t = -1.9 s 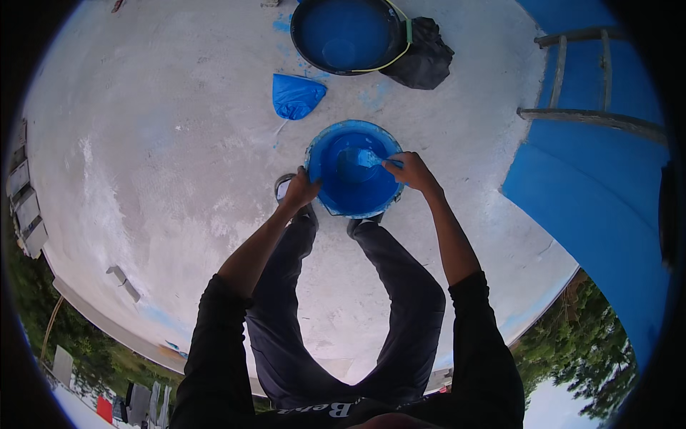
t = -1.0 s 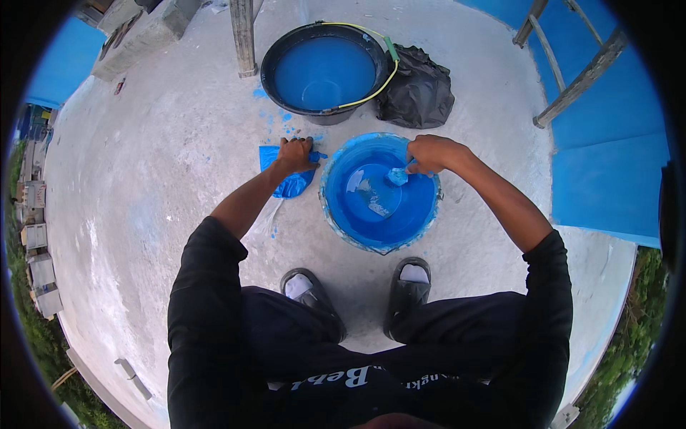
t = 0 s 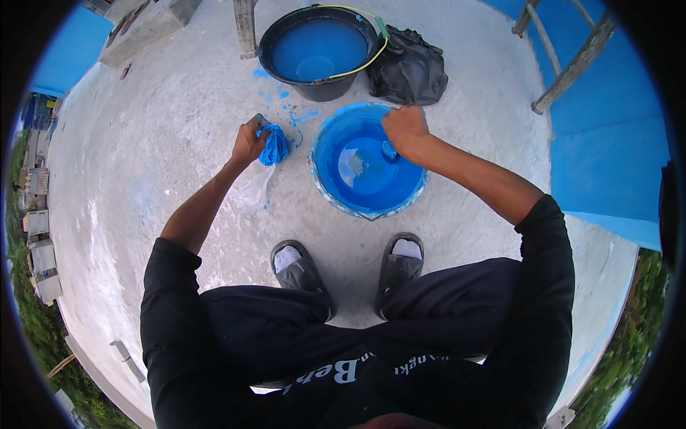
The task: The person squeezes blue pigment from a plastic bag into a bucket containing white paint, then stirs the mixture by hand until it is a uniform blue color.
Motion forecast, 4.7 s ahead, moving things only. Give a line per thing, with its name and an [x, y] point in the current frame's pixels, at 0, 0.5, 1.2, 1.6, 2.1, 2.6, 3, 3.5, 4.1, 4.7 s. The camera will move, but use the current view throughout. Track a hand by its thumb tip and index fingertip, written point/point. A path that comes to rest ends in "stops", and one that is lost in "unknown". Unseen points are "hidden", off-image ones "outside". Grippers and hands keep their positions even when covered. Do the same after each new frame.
plastic bag of blue pigment: [272, 145] [268, 168] [356, 247] [367, 239] [378, 230] [380, 233] [377, 231] [378, 227] [379, 226] [384, 217]
left hand: [270, 131]/[267, 128] [241, 159]/[239, 158] [361, 200]/[354, 202] [376, 202]/[365, 210] [397, 214]/[384, 209] [388, 212]/[366, 204] [388, 221]/[363, 202] [378, 217]/[376, 199] [381, 209]/[361, 201] [372, 207]/[380, 198]
right hand: [393, 130]/[394, 130] [322, 200]/[309, 142] [342, 237]/[337, 228] [351, 223]/[347, 216] [368, 226]/[368, 222] [369, 218]/[366, 216] [368, 215]/[365, 212] [370, 213]/[365, 211] [369, 213]/[366, 206] [368, 203]/[368, 197]

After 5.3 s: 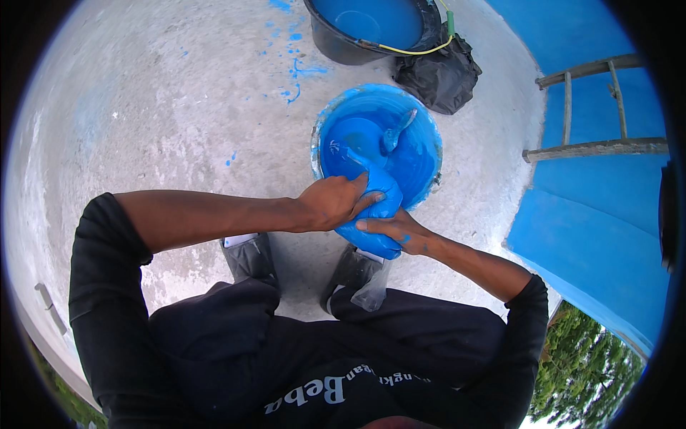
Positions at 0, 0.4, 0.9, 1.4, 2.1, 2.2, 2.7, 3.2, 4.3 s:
plastic bag of blue pigment: [373, 214] [377, 211] [372, 208] [374, 216] [370, 236] [371, 238] [368, 247] [366, 249] [368, 236]
left hand: [373, 201]/[362, 184] [379, 194]/[356, 176] [373, 193]/[348, 179] [374, 200]/[355, 182] [371, 221]/[356, 202] [371, 222]/[357, 205] [372, 227]/[367, 215] [374, 229]/[368, 220] [375, 212]/[371, 204]
right hand: [361, 223]/[358, 193] [365, 220]/[362, 190] [360, 210]/[356, 194] [364, 214]/[359, 200] [360, 234]/[354, 221] [359, 236]/[354, 222] [357, 245]/[353, 233] [357, 246]/[354, 233] [361, 233]/[355, 217]

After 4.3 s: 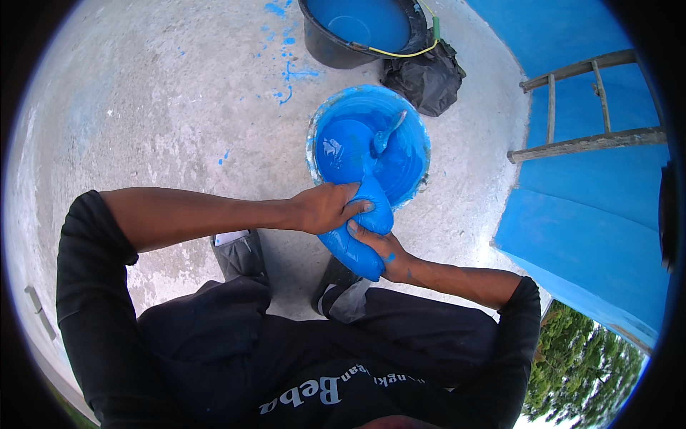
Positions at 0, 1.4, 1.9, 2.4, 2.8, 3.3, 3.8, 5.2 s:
plastic bag of blue pigment: [359, 231] [360, 228] [353, 232] [346, 232] [346, 230] [348, 229] [349, 233] [294, 177]
left hand: [366, 207]/[361, 201] [367, 210]/[352, 201] [359, 222]/[343, 199] [352, 206]/[341, 202] [350, 200]/[343, 203] [340, 197]/[334, 197] [348, 196]/[341, 197] [336, 185]/[327, 205]
right hand: [353, 226]/[346, 214] [349, 224]/[349, 205] [342, 240]/[339, 231] [348, 231]/[351, 240] [349, 232]/[348, 237] [352, 238]/[347, 233] [350, 243]/[346, 237] [359, 202]/[361, 196]

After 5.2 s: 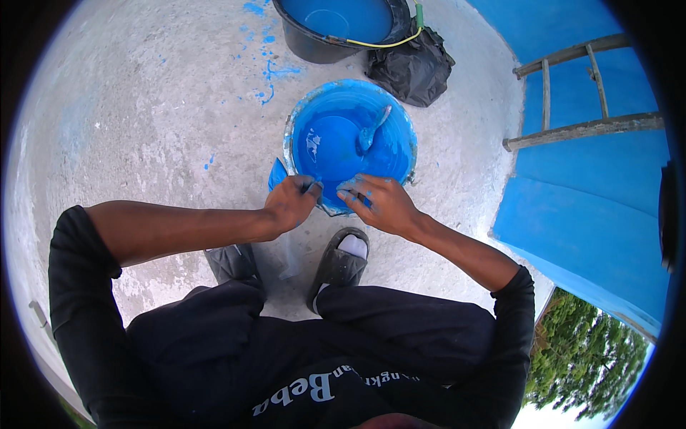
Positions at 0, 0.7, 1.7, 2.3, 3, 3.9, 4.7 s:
blue paint bucket: [350, 146] [349, 149] [337, 162] [330, 163] [326, 162] [336, 157] [340, 156]
plastic bag of blue pigment: [278, 178] [269, 172] [249, 201] [244, 200] [242, 199] [247, 194] [247, 195]
left hand: [320, 185]/[313, 205] [313, 185]/[306, 199] [285, 189]/[273, 202] [273, 182]/[262, 195] [268, 171]/[256, 187] [278, 171]/[256, 183] [283, 165]/[251, 182]
right hand: [344, 201]/[346, 195] [398, 137]/[406, 124] [399, 138]/[396, 135] [391, 142]/[390, 136] [387, 144]/[386, 137] [399, 138]/[397, 134] [402, 137]/[399, 134]

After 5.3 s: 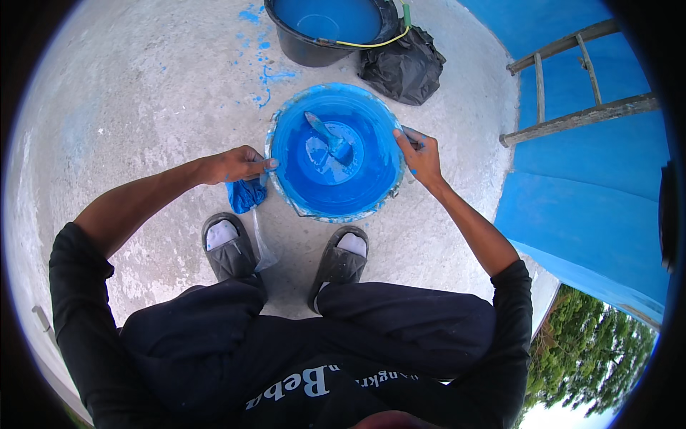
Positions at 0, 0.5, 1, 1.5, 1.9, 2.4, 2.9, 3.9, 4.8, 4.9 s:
blue paint bucket: [336, 152] [337, 152] [340, 151] [344, 151] [344, 151] [344, 148] [343, 150] [345, 150] [321, 114] [324, 114]
plastic bag of blue pigment: [245, 193] [245, 195] [247, 193] [248, 192] [242, 180] [246, 111] [246, 108] [243, 107] [246, 98] [246, 98]
left hand: [277, 163]/[249, 178] [282, 162]/[266, 181] [285, 164]/[267, 179] [281, 167]/[273, 180] [272, 141]/[263, 154] [255, 79]/[254, 97] [241, 90]/[241, 104] [231, 98]/[237, 95] [268, 104]/[261, 96] [274, 102]/[262, 93]
right hand: [395, 133]/[394, 130] [397, 134]/[396, 133] [398, 133]/[396, 134] [400, 134]/[398, 135] [399, 133]/[398, 133] [400, 132]/[398, 132] [400, 132]/[396, 134] [400, 133]/[397, 137] [393, 78]/[396, 74] [388, 54]/[391, 49]

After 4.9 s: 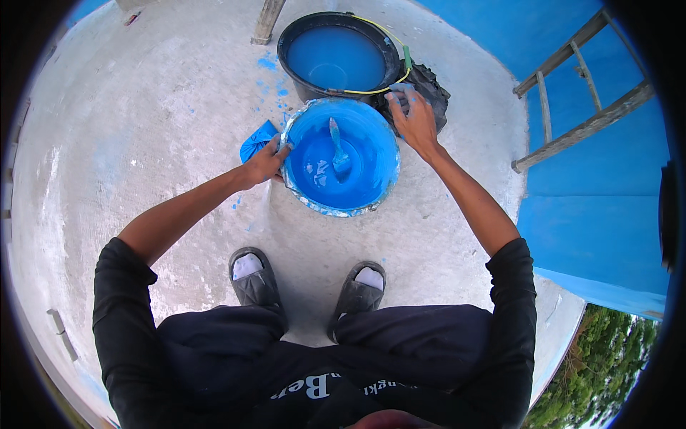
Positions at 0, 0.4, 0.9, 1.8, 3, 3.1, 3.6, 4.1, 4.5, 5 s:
clear plastic cup: [328, 77] [328, 77] [325, 78] [346, 69] [343, 73] stops
left hand: [294, 148]/[283, 139] [295, 143]/[291, 135] [291, 145]/[290, 134] [265, 75]/[264, 84] [302, 70]/[290, 77] stops
right hand: [391, 98]/[394, 92] [339, 66]/[351, 60] [335, 78]/[336, 76] [341, 58]/[342, 54] [352, 62]/[356, 58] [353, 62]/[357, 58] [352, 64]/[357, 61] [351, 65]/[356, 63] stops

